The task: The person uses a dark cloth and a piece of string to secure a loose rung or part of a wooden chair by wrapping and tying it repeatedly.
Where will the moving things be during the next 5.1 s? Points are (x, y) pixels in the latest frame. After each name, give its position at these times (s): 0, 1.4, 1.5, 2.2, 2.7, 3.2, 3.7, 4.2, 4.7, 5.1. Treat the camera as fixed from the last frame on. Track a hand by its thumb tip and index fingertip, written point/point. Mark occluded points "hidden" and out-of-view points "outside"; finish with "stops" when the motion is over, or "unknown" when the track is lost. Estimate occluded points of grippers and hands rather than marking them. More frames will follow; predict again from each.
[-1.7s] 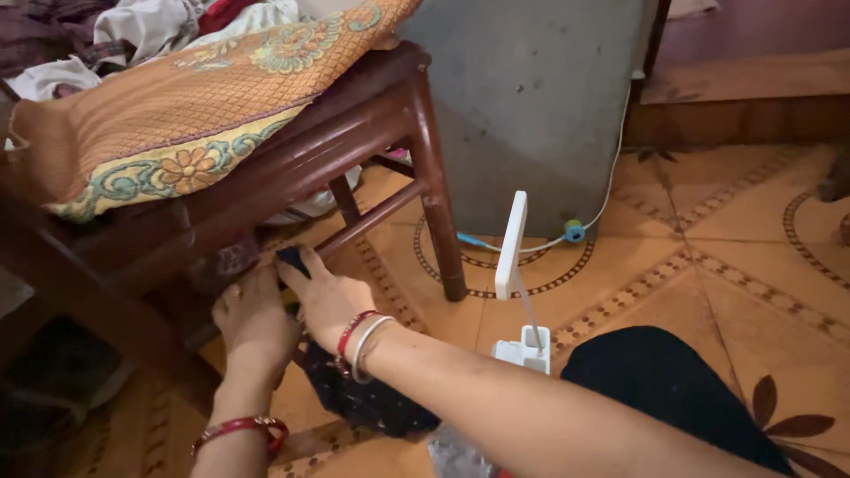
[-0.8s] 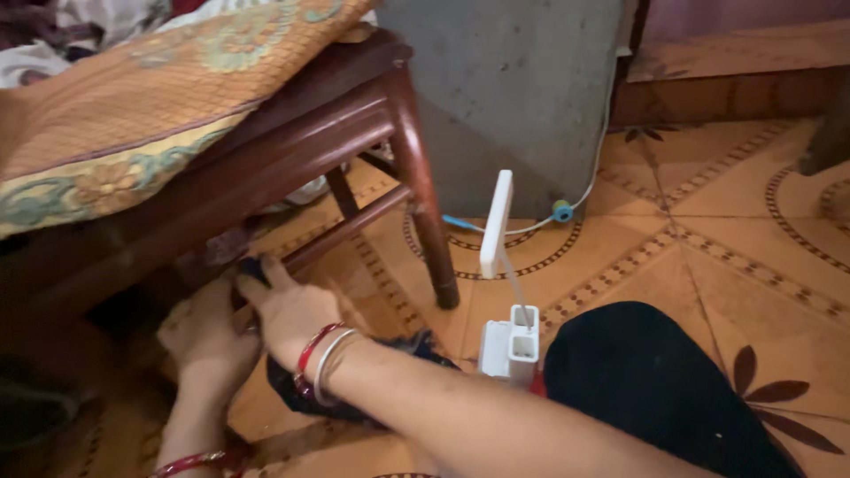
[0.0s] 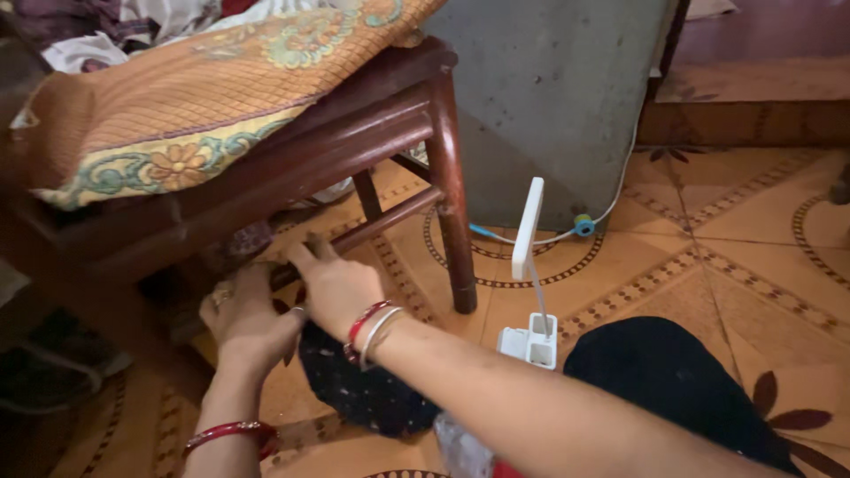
dark patterned cloth: (361, 385) (404, 352) (404, 353) (405, 352) (406, 353) (386, 386) (385, 359) (396, 344) (360, 398) (394, 377)
orange embroidered seat mat: (219, 100) (239, 45) (237, 23) (234, 64) (109, 162) stops
left hand: (301, 309)/(268, 266) (109, 99)/(92, 91) (68, 68)/(68, 57) (76, 181)/(103, 130) (285, 314)/(280, 244) (305, 299)/(282, 251) (302, 302)/(276, 266) (282, 299)/(271, 273) (290, 303)/(261, 274) (280, 305)/(274, 267)
right hand: (308, 293)/(292, 252) (371, 244)/(352, 218) (373, 247)/(352, 217) (371, 248)/(352, 215) (372, 251)/(352, 220) (318, 285)/(305, 252) (354, 256)/(329, 227) (383, 242)/(359, 212) (308, 281)/(301, 257) (327, 260)/(323, 256)

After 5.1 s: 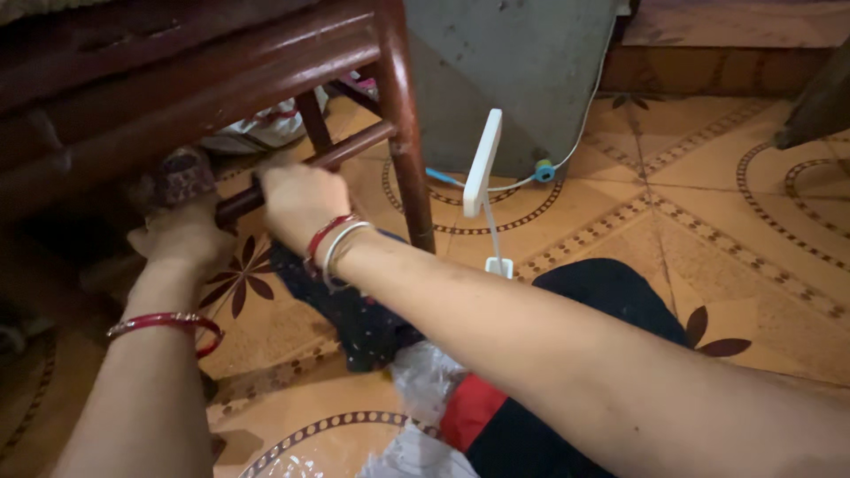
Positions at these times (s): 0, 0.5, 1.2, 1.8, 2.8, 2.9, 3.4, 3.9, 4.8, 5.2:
dark patterned cloth: (352, 312) (357, 275) (282, 360) (279, 352) (305, 352) (298, 354) (301, 363) (252, 373) (258, 372) (303, 316)
left hand: (230, 242)/(223, 204) (228, 240)/(211, 198) (153, 220)/(174, 192) (189, 251)/(129, 223) (246, 222)/(241, 185) (224, 237)/(217, 200) (232, 228)/(228, 187) (153, 264)/(135, 231) (171, 256)/(151, 234) (247, 217)/(235, 190)
right hand: (277, 192)/(274, 189) (333, 161)/(319, 129) (186, 248)/(169, 218) (208, 240)/(196, 234) (272, 194)/(273, 182) (264, 197)/(272, 180) (265, 199)/(271, 170) (270, 197)/(272, 180) stops

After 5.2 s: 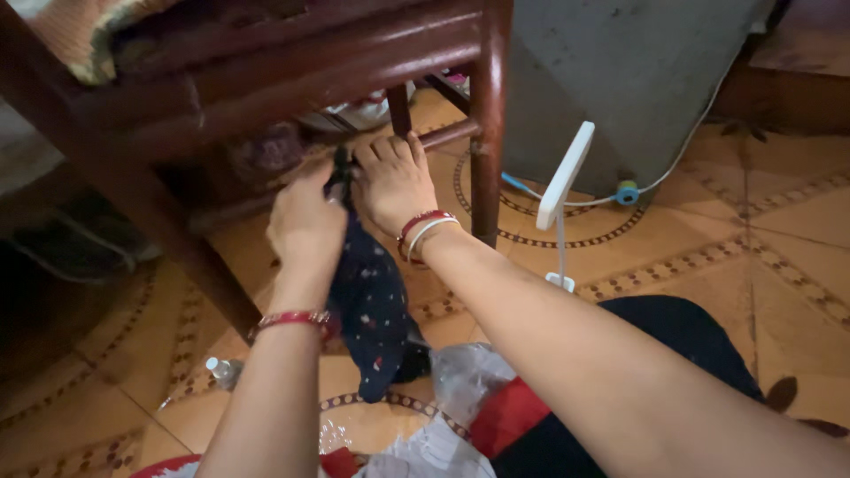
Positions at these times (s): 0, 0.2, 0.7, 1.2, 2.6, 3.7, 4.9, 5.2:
dark patterned cloth: (368, 292) (334, 314) (367, 306) (332, 328) (318, 308) (285, 287) (213, 270) (244, 271)
left hand: (333, 187)/(326, 160) (272, 212)/(259, 186) (340, 182)/(337, 153) (281, 206)/(268, 181) (269, 177)/(261, 118) (214, 140)/(204, 84) (94, 148)/outside (125, 153)/outside
right hand: (359, 172)/(357, 151) (354, 171)/(357, 153) (352, 175)/(359, 149) (356, 171)/(361, 152) (345, 175)/(354, 153) (341, 178)/(352, 158) (354, 187)/(369, 172) (359, 195)/(369, 165)

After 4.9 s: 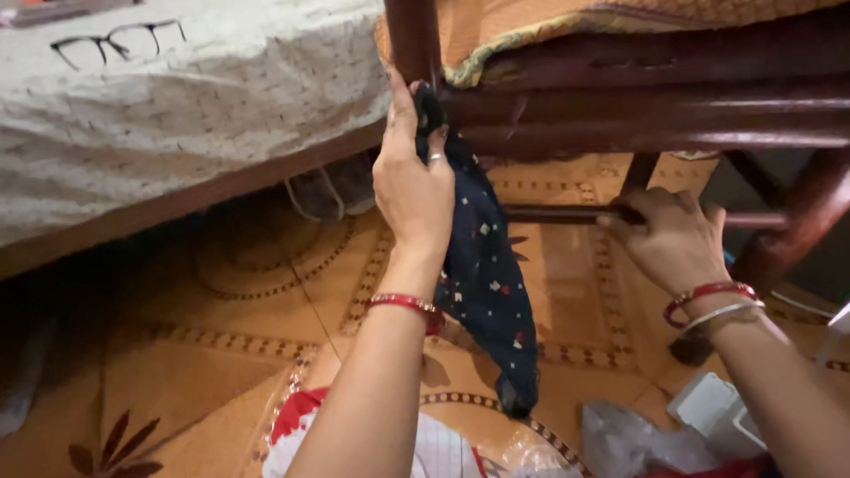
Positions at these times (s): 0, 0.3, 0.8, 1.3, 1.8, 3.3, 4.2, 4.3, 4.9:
dark patterned cloth: (482, 259) (512, 270) (598, 333) (623, 362) (668, 362) outside outside outside (727, 307)
white desk lamp: (744, 405) (744, 405) (744, 405) (744, 405) outside outside outside outside outside
left hand: (434, 131)/(385, 66) (459, 142)/(416, 81) (595, 230)/(596, 182) (642, 243)/(655, 206) (686, 245)/(689, 218) outside outside outside (709, 156)/(683, 140)
right hand: (602, 220)/(616, 209) (604, 229)/(623, 203) (616, 256)/(640, 201) (666, 299)/(683, 252) (834, 352)/outside outside outside outside (739, 200)/(730, 162)

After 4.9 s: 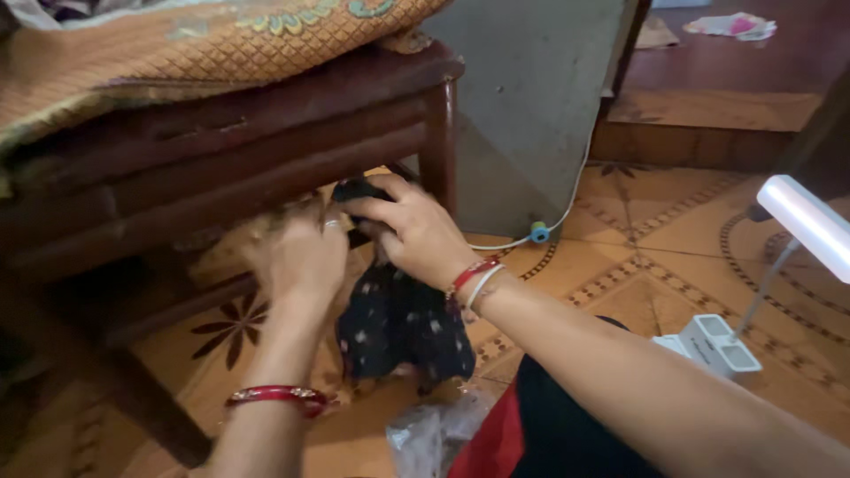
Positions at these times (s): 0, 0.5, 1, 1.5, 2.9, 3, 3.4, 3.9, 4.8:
dark patterned cloth: (401, 312) (410, 300) (440, 295) (448, 331) (302, 405) (285, 426) (296, 408) (233, 314) (275, 372)
brown wooden chair: (239, 173) (286, 166) (295, 170) (281, 173) (286, 211) stops
left hand: (335, 201)/(322, 190) (338, 241)/(324, 281) (330, 228)/(315, 268) (331, 238)/(307, 262) (223, 316)/(239, 275) (205, 319)/(215, 276) (175, 307)/(107, 279) (104, 211)/(29, 180) (152, 259)/(127, 251)
right hand: (366, 229)/(346, 204) (376, 255)/(369, 225) (385, 252)/(374, 218) (386, 265)/(387, 240) (245, 334)/(229, 311) (232, 337)/(215, 303) (290, 329)/(282, 296) (332, 354)/(365, 347) (336, 338)/(356, 334)

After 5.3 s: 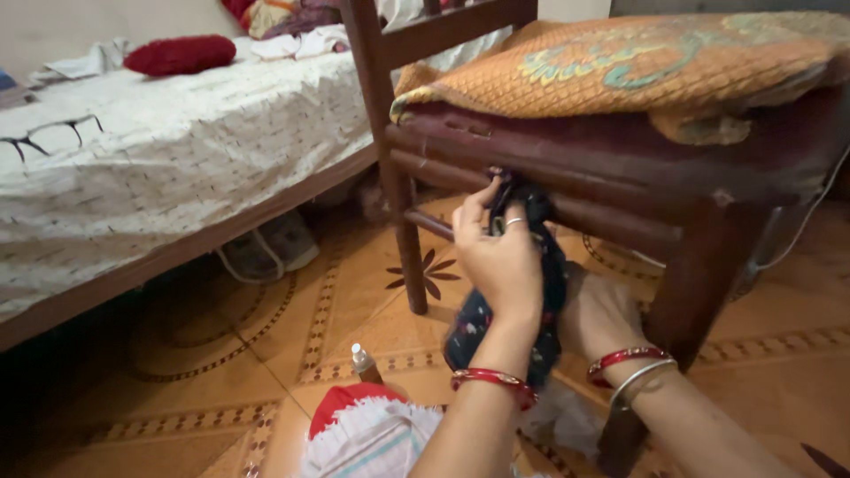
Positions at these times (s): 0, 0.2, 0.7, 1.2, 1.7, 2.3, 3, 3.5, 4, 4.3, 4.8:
dark patterned cloth: (542, 285) (531, 308) (510, 273) (505, 265) (475, 273) (499, 298) (501, 314) (517, 307) (448, 298) (464, 286) (429, 291)
left hand: (513, 208)/(500, 186) (478, 185)/(466, 174) (473, 174)/(459, 164) (476, 172)/(463, 160) (473, 194)/(464, 162) (502, 222)/(498, 183) (486, 240)/(496, 209) (505, 233)/(513, 190) (419, 206)/(416, 174) (440, 207)/(445, 166) (388, 196)/(391, 147)
right hand: (558, 293)/(562, 293) (564, 284)/(560, 287) (565, 279)/(559, 268) (556, 263)/(553, 257) (533, 265)/(545, 264) (548, 213)/(527, 207) (542, 221)/(517, 217) (529, 230)/(521, 213) (487, 262)/(476, 240) (477, 247)/(470, 240) (447, 238)/(462, 243)

